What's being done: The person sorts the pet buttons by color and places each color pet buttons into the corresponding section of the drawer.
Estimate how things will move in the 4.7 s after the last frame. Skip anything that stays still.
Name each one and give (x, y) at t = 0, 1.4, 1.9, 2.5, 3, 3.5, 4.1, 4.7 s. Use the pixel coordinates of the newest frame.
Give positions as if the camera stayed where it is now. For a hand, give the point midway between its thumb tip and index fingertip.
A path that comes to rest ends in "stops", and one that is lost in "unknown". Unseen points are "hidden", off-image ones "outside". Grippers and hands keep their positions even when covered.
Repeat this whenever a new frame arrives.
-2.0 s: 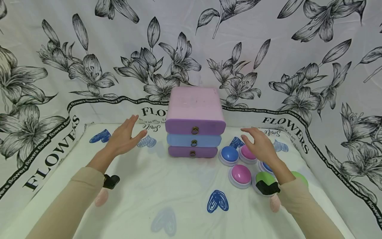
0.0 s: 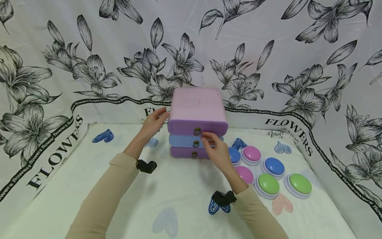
purple plastic drawer: (198, 127) (198, 127) (198, 128) (198, 135) (198, 140) (198, 146) (199, 152) (199, 158)
left hand: (163, 109) (170, 106) stops
right hand: (198, 137) (189, 134) (190, 136) (191, 144) (191, 151) (192, 159) (192, 167) (192, 175)

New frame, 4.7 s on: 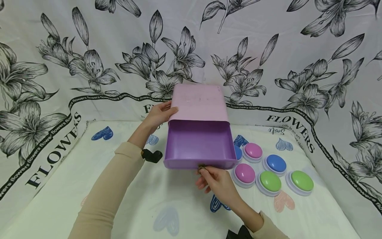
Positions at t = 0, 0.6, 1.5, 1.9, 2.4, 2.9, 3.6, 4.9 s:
right hand: (194, 174) (193, 179) (193, 183) (195, 185) (211, 189) (234, 174) (241, 170) (243, 168)

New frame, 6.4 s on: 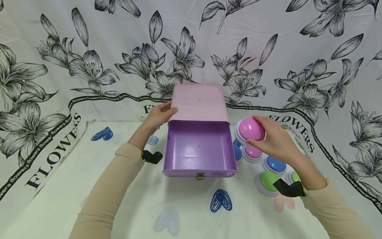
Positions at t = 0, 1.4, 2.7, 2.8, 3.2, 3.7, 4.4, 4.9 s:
pink pet button: (250, 131) (202, 134) (183, 144) (183, 144) (184, 146) stops
right hand: (247, 129) (197, 132) (177, 141) (177, 142) (178, 143) (179, 140) (194, 123) (225, 112)

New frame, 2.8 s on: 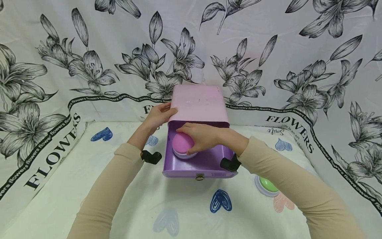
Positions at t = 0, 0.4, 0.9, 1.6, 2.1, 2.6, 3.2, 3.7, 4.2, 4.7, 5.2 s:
right hand: (177, 142) (178, 144) (179, 140) (194, 124) (225, 112) (242, 118) (252, 138) (251, 146) (250, 151) (249, 151) (251, 148)

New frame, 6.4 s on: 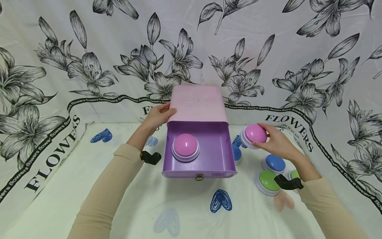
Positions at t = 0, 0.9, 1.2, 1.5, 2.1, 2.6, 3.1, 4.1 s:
pink pet button: (254, 135) (241, 133) (230, 137) (223, 140) (215, 148) (213, 151) (212, 150) (212, 154)
right hand: (251, 134) (239, 133) (228, 137) (221, 140) (211, 147) (209, 150) stops

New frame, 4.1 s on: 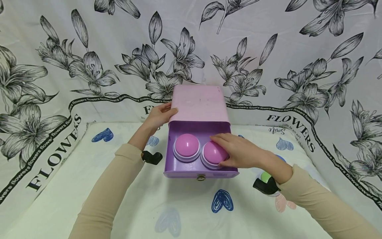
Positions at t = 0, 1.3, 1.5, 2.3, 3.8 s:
right hand: (210, 153) (209, 159) (207, 172) (200, 196) (192, 184)

